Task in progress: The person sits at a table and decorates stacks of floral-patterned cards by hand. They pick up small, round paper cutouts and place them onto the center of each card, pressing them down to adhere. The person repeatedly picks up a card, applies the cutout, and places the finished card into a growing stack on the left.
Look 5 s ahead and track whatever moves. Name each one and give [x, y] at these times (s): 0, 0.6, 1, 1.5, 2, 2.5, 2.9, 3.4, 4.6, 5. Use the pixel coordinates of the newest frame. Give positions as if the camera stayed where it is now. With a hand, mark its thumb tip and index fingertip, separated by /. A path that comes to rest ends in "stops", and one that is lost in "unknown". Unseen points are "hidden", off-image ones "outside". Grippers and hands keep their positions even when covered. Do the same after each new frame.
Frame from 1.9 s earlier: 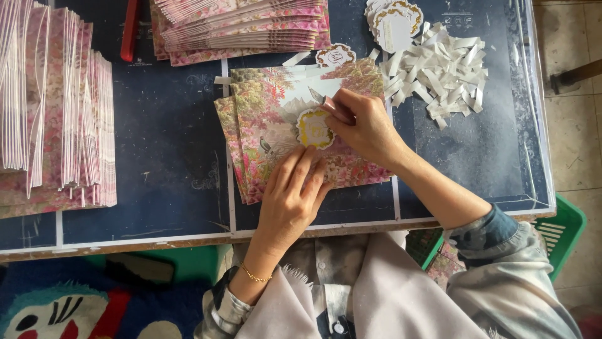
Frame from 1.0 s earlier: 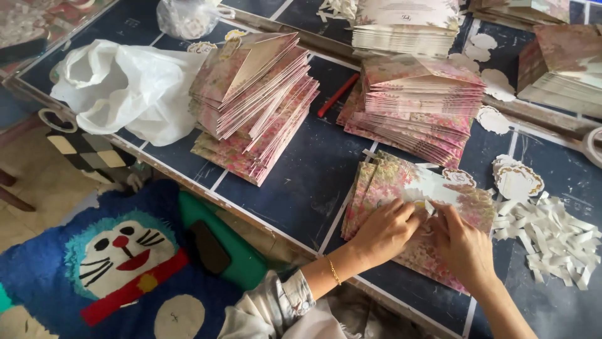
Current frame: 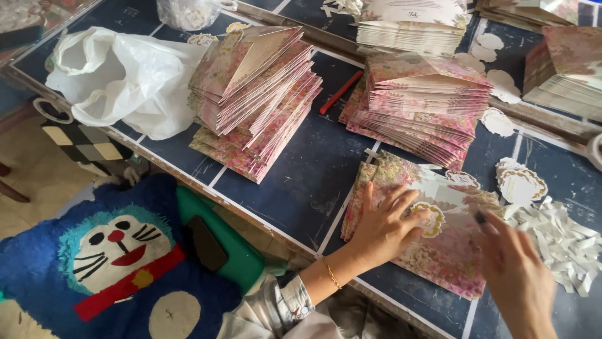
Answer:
stack of floral cards: [428, 226] [428, 226] [431, 223] [427, 231] [451, 239] [446, 227] [472, 265] [445, 237] [311, 90] [235, 60]
gold-edged round paper cutout: [428, 219] [431, 219] [443, 219] [443, 227] [456, 253] [432, 270] [430, 276] [428, 284] [315, 101] [227, 47]
craft knife with pink handle: [485, 224] [520, 284] [543, 309] stops
left hand: [419, 229]/[426, 212] [409, 226]/[415, 198] [380, 198]/[362, 159] [391, 198]/[384, 181] [402, 233]/[398, 183] [405, 254]/[386, 158] [417, 247]/[410, 175] [405, 265]/[385, 167] [273, 124]/[246, 90] [220, 70]/[218, 67]
right hand: [487, 238]/[486, 213] [507, 280]/[524, 265] [477, 268]/[496, 245] [469, 267]/[494, 243] [489, 267]/[521, 256] [459, 283]/[501, 246] [484, 272]/[510, 241] [448, 286]/[495, 247] [411, 270]/[422, 245] [409, 268]/[419, 246]

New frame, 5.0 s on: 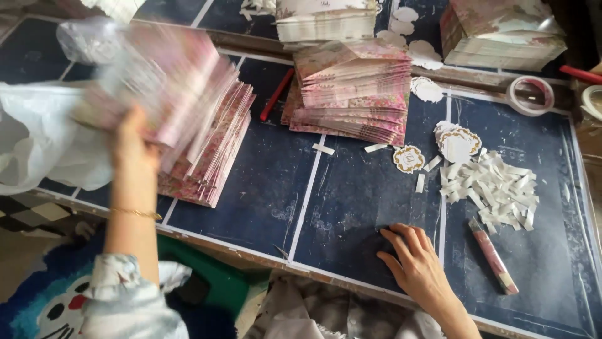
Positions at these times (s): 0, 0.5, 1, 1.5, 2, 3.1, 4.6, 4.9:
stack of floral cards: [160, 89] [175, 105] [169, 105] [169, 112] stops
gold-edged round paper cutout: [143, 80] [172, 96] [152, 84] [148, 91] stops
craft knife with pink handle: [493, 257] [493, 257] [493, 257] [493, 257] [493, 257] [477, 240] [465, 166] [432, 173]
floral gatefold card: [350, 58] [350, 58] [350, 58] [350, 58] [350, 58] [355, 64] [378, 185] [377, 192]
left hand: [141, 106]/[140, 103] [159, 127]/[160, 121] [134, 130]/[144, 134] [128, 136]/[133, 144] [123, 146]/[133, 153] [370, 99]/[359, 53] [369, 224]/[376, 215] [371, 158]/[367, 146]
right hand: [380, 254]/[383, 230] [381, 255]/[384, 233] [381, 254]/[384, 233] [381, 255]/[384, 234] [382, 255]/[384, 233] [475, 249]/[482, 233] [451, 170]/[449, 162] [422, 180]/[426, 168]

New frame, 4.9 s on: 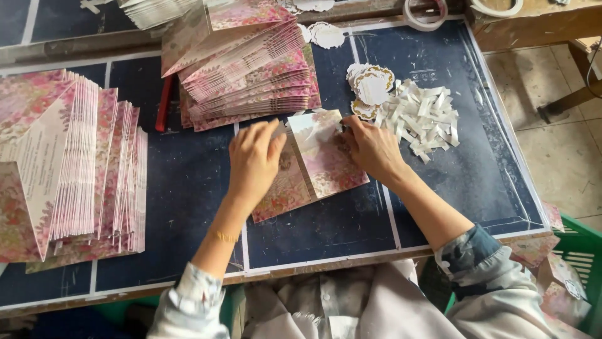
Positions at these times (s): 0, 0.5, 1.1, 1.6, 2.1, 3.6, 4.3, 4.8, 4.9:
craft knife with pink handle: [348, 130] [354, 131] hidden hidden hidden [334, 138] [344, 139] [329, 136] [327, 137]
floral gatefold card: [306, 167] [309, 169] [308, 183] [308, 185] [308, 191] stops
gold-edged round paper cutout: hidden hidden hidden hidden hidden [322, 132] [322, 135] [305, 123] [306, 124]
left hand: [283, 136]/[277, 124] [301, 138]/[302, 123] [320, 146]/[324, 143] [319, 144]/[323, 138] [314, 143]/[321, 138] [322, 140]/[319, 148] [331, 151]/[321, 148] [304, 127]/[304, 110] [298, 124]/[302, 110]
right hand: [346, 136]/[346, 122] [348, 138]/[353, 132] [353, 124]/[375, 113] [358, 120]/[367, 112] [347, 118]/[365, 113] [334, 140]/[334, 115] [338, 138]/[345, 136] [330, 141]/[329, 119] [331, 142]/[324, 120]

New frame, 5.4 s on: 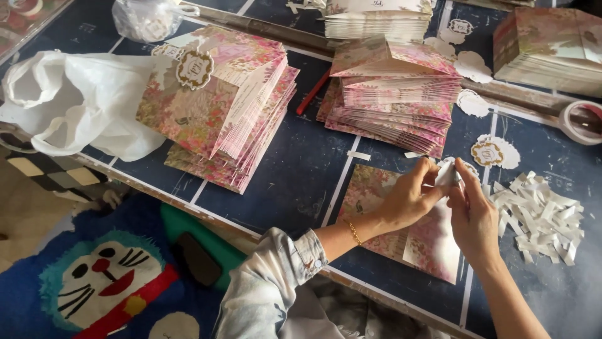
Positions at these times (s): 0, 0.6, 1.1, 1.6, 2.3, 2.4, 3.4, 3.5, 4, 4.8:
craft knife with pink handle: [457, 183] [460, 182] [537, 190] [498, 192] [519, 194] [504, 201] [466, 202] [466, 206] [475, 199] [467, 196]
floral gatefold card: [399, 224] [399, 224] [399, 224] [399, 224] [399, 224] [399, 224] [406, 222] [404, 222] [407, 215] [408, 207]
gold-edged round paper cutout: [448, 175] [447, 172] [441, 164] [443, 162] [482, 185] [471, 193] [437, 192] [436, 192] [443, 187] [434, 195]
left hand: [451, 187]/[441, 183] [448, 188]/[437, 184] [429, 174]/[441, 146] [446, 185]/[431, 148] [434, 163]/[432, 146] [415, 155]/[411, 139] [412, 177]/[415, 174] [391, 201]/[410, 182] [402, 226]/[415, 180] [401, 207]/[419, 182]
right hand: [458, 192]/[459, 162] [458, 188]/[459, 166] [533, 196]/[530, 187] [483, 194]/[498, 185] [491, 195]/[506, 206] [482, 200]/[494, 201] [445, 198]/[460, 206] [445, 198]/[463, 208] [452, 198]/[472, 208] [446, 201]/[455, 201]

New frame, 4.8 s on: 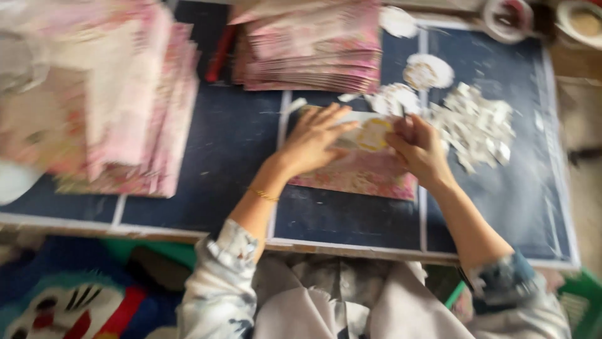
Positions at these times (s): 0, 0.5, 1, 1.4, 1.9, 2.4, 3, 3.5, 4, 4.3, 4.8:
craft knife with pink handle: [406, 127] [394, 126] [381, 141] [379, 143] [378, 142] [377, 142] [374, 142] [372, 144] [371, 143] [356, 152] [359, 160]
gold-edged round paper cutout: [375, 135] [366, 141] [354, 154] stops
floral gatefold card: [301, 11] hidden hidden hidden hidden hidden hidden hidden hidden hidden outside
left hand: [347, 155]/[358, 124] [351, 158]/[345, 116] [340, 151]/[345, 118] [341, 148]/[344, 120] [343, 156]/[344, 119] [343, 154]/[344, 119] [343, 154]/[344, 120] [342, 156]/[344, 119] [342, 156]/[344, 119] [342, 156]/[343, 119] [282, 5]/outside
right hand: [387, 138]/[396, 135] [376, 139]/[392, 139] [367, 150]/[373, 146] [365, 151]/[371, 145] [366, 152]/[365, 140] [368, 150]/[367, 141] [367, 151]/[367, 145] [365, 152]/[370, 145] [368, 152]/[372, 144] [362, 153]/[355, 147] [361, 161]/[357, 157]

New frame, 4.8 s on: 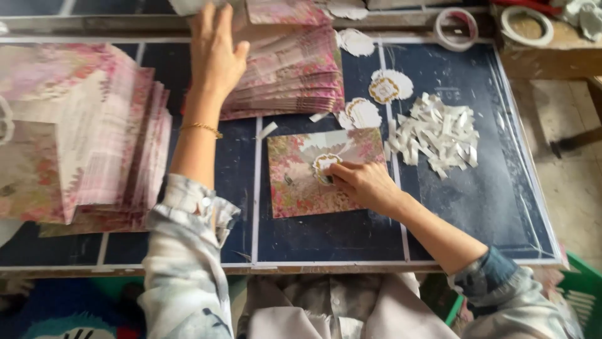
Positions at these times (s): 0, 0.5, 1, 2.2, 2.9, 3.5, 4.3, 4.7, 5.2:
craft knife with pink handle: [332, 176] [330, 174] [390, 199] [356, 161] hidden hidden [357, 143] [377, 109] [388, 105]
floral gatefold card: [268, 19] [270, 47] [309, 169] [323, 171] [328, 183] stops
left hand: [243, 42]/[229, 6] [252, 52]/[252, 27] [288, 195]/[292, 172] [329, 147]/[331, 131] [342, 157]/[333, 137] [303, 135]/[308, 140] [315, 135]/[319, 124] [328, 145]/[333, 132] [331, 146]/[335, 142]
right hand: [334, 177]/[329, 174] [334, 180]/[328, 171] [379, 217]/[373, 219] [354, 170]/[353, 155] [358, 121]/[377, 101] [388, 160]/[363, 139] [353, 154]/[353, 150] [358, 127]/[379, 114] [374, 113]/[390, 106]

